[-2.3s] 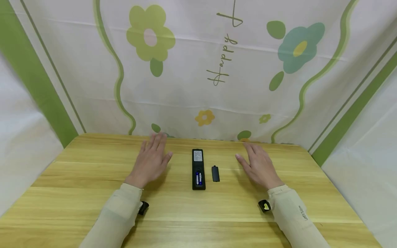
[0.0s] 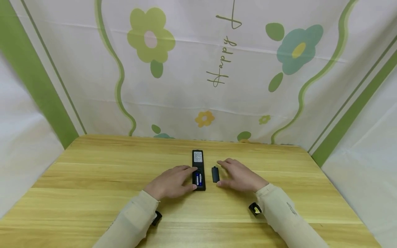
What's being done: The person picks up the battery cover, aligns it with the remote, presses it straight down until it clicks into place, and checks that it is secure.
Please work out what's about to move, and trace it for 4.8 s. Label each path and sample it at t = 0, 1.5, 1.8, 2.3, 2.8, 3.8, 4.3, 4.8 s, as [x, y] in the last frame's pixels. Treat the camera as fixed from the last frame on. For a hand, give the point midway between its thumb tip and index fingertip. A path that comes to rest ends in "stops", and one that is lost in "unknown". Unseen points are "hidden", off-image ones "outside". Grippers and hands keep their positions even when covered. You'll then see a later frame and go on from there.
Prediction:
black battery cover: [215, 174] [216, 175] [216, 176] [216, 175] [208, 173] [200, 178] stops
right hand: [217, 174] [215, 173] [215, 171] [215, 170] [209, 167] [200, 171] [200, 171] [199, 176]

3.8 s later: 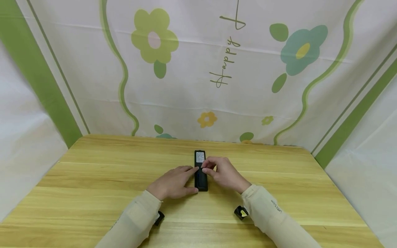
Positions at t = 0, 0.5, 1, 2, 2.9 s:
right hand: [202, 171] [202, 172] [201, 176] [200, 180] [205, 182]

